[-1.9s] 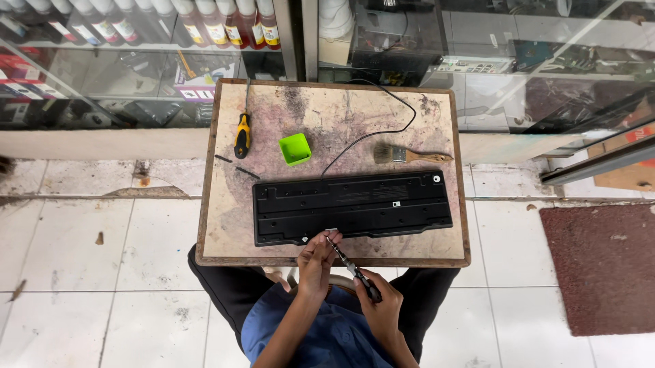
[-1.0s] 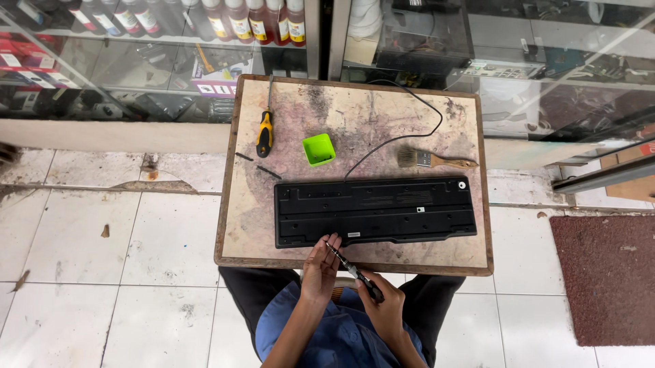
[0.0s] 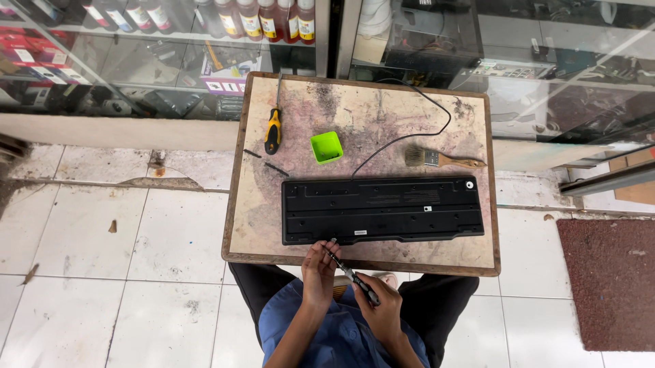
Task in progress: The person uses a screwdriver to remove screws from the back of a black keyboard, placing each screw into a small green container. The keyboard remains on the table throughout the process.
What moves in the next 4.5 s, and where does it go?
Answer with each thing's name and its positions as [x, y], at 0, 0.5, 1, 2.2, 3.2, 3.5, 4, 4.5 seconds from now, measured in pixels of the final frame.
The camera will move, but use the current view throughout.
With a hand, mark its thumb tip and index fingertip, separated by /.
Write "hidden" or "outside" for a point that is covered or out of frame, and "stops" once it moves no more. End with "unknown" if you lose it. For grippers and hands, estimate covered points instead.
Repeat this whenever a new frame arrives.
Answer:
black and silver precision screwdriver: [352, 276] [357, 282] [351, 273] [349, 276] [371, 277] [438, 278] [454, 250] [444, 242]
left hand: [319, 246]/[325, 243] [322, 251]/[329, 251] [319, 240]/[323, 240] [320, 243]/[327, 244] [355, 241]/[372, 240] [372, 246]/[383, 246] [392, 246]/[396, 229] [389, 247]/[395, 229]
right hand: [354, 285]/[357, 276] [361, 293]/[363, 281] [354, 284]/[358, 274] [349, 288]/[354, 275] [380, 282]/[368, 287] [447, 290]/[442, 294] [467, 260]/[459, 244] [451, 251]/[443, 234]

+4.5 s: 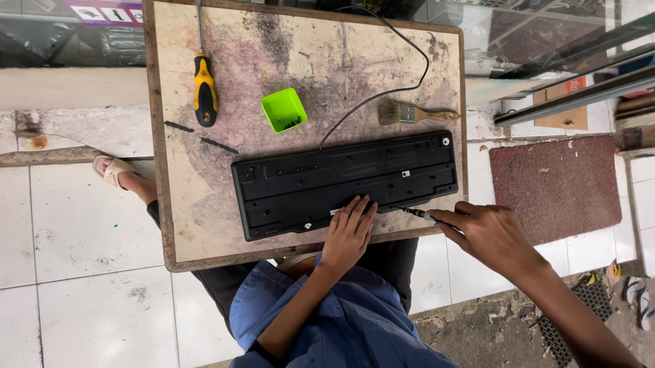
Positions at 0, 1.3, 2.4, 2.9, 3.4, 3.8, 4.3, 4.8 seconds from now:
black and silver precision screwdriver: [432, 218] hidden [398, 208] [411, 214] [423, 221] [433, 227] [453, 253] [466, 262]
left hand: [369, 224]/[376, 205] [373, 224]/[378, 208] [390, 215]/[386, 219] [414, 216]/[424, 212] [395, 209]/[392, 213] [299, 116]/[303, 114] [298, 136]/[297, 132] [286, 133]/[284, 126]
right hand: [441, 228]/[429, 209] [418, 213]/[410, 215] [422, 219]/[418, 224] [414, 214]/[415, 210] [395, 214]/[397, 215] [450, 229]/[448, 234] [467, 265]/[462, 268] [477, 267]/[470, 272]

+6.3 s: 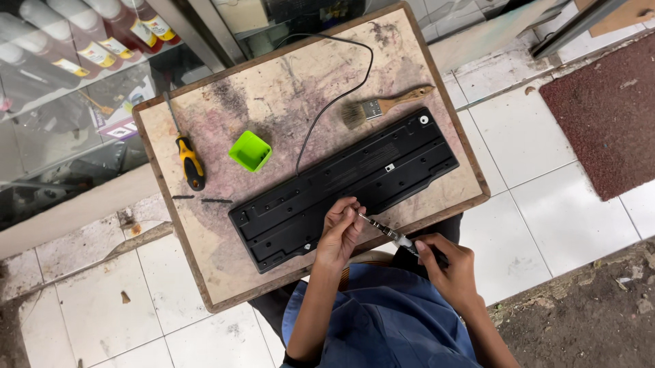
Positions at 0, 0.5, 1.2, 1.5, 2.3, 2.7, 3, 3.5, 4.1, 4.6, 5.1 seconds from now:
black and silver precision screwdriver: [400, 239] [398, 239] [414, 250] [410, 258] [395, 259] [394, 260] [394, 251] [389, 222] [352, 194] stops
left hand: [353, 211]/[355, 200] [355, 213]/[355, 204] [371, 226]/[372, 218] [367, 239]/[367, 228] [351, 239]/[356, 231] [354, 239]/[358, 233] [351, 229]/[355, 226] [335, 225]/[326, 209] [351, 219]/[340, 204] stops
right hand: [420, 244]/[416, 248] [417, 243]/[412, 245] [428, 259]/[427, 252] [417, 274]/[422, 259] [406, 269]/[403, 258] [404, 271]/[403, 258] [408, 258]/[405, 254] [398, 228]/[394, 222] [362, 195]/[365, 195] [358, 194]/[361, 196] [359, 191]/[355, 191]

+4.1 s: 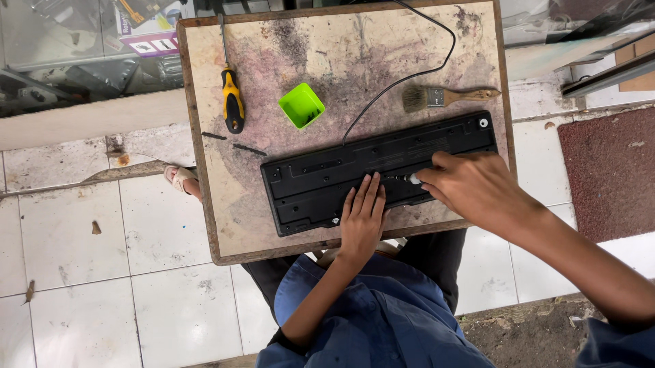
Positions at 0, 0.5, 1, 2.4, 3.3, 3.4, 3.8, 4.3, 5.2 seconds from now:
black and silver precision screwdriver: [416, 179] [412, 178] [408, 177] hidden hidden hidden hidden [447, 209] [444, 218]
left hand: [389, 205]/[383, 187] [389, 204]/[384, 187] [389, 205]/[383, 187] [400, 188]/[388, 165] [391, 171]/[399, 165] [392, 192]/[401, 169] [342, 130]/[342, 127] [321, 118]/[313, 116] [324, 116]/[318, 109]
right hand: [428, 182]/[428, 184] [424, 180]/[424, 184] [422, 178]/[415, 177] [396, 174]/[395, 168] [385, 196]/[385, 164] [377, 190]/[382, 162] [395, 164]/[411, 172] [452, 219]/[461, 216] [447, 228]/[455, 227]

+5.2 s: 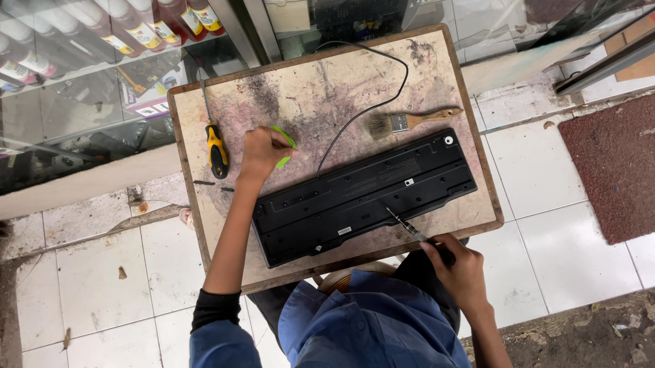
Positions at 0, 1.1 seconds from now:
black and silver precision screwdriver: [421, 237] [399, 244]
left hand: [300, 155]/[294, 149] [361, 199]/[368, 194]
right hand: [425, 247]/[433, 244] [406, 257]/[410, 250]

